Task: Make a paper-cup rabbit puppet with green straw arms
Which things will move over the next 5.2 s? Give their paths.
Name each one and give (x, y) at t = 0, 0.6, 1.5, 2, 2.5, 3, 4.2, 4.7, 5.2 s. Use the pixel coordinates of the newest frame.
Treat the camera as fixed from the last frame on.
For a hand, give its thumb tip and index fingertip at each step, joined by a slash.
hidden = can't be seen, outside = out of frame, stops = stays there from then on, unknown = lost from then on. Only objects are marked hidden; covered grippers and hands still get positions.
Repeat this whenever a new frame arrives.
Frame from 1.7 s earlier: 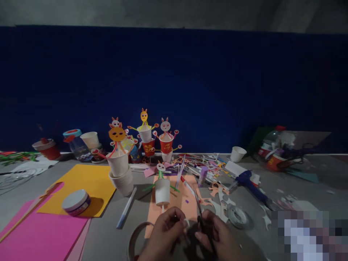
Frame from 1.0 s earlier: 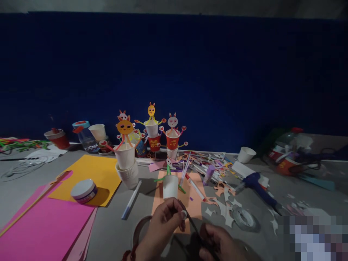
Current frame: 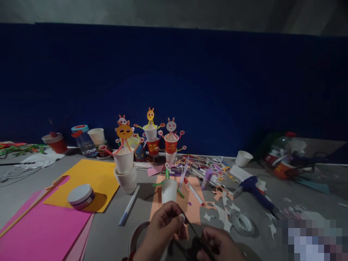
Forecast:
black-handled scissors: (197, 238) (207, 228) (205, 230) (202, 233) (199, 236) (198, 239) (198, 240) (202, 233) (200, 236)
left hand: (187, 215)/(181, 221) (191, 219)/(188, 211) (188, 227)/(186, 219) (185, 223)/(186, 215) (188, 216)/(183, 213) (187, 217)/(181, 205) (188, 216)/(182, 206) (187, 214)/(183, 216) (186, 214)/(180, 215)
right hand: (197, 258)/(210, 251) (203, 234)/(215, 241) (206, 238)/(213, 244) unknown

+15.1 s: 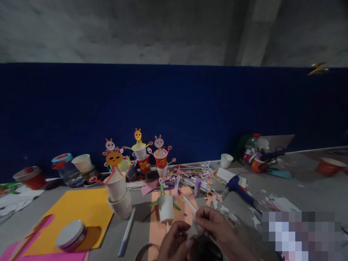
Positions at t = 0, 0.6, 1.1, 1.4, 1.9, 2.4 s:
pointed white paper scrap: (194, 223) (184, 229) (184, 230) stops
left hand: (192, 241)/(191, 235) (186, 233)/(183, 237) (186, 232)/(184, 239) (186, 232)/(184, 240) stops
right hand: (193, 217)/(197, 223) (189, 230)/(188, 235) (187, 230)/(188, 233) (186, 230)/(189, 233) (185, 231)/(189, 230) (183, 234)/(190, 239)

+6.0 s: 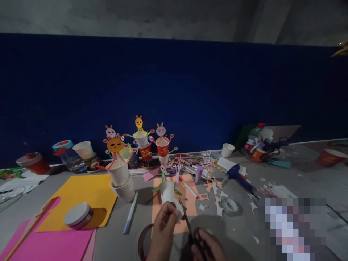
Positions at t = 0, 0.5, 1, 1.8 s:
black-handled scissors: hidden hidden (201, 235) (214, 241)
pointed white paper scrap: (179, 208) (181, 209) (183, 215) (190, 225)
left hand: (180, 210)/(177, 218) (182, 211)/(177, 219) (185, 215)/(179, 221) (193, 226)/(184, 229)

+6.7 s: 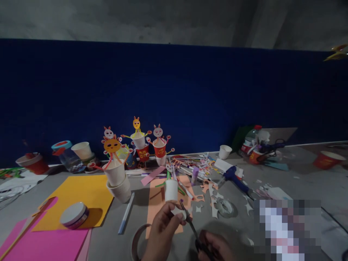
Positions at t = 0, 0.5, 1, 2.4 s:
black-handled scissors: hidden hidden (215, 211) (200, 232)
pointed white paper scrap: (180, 212) (183, 212) (187, 207) (187, 209)
left hand: (184, 212)/(179, 216) (187, 213)/(184, 216) (191, 209)/(189, 209) (189, 213)/(186, 217)

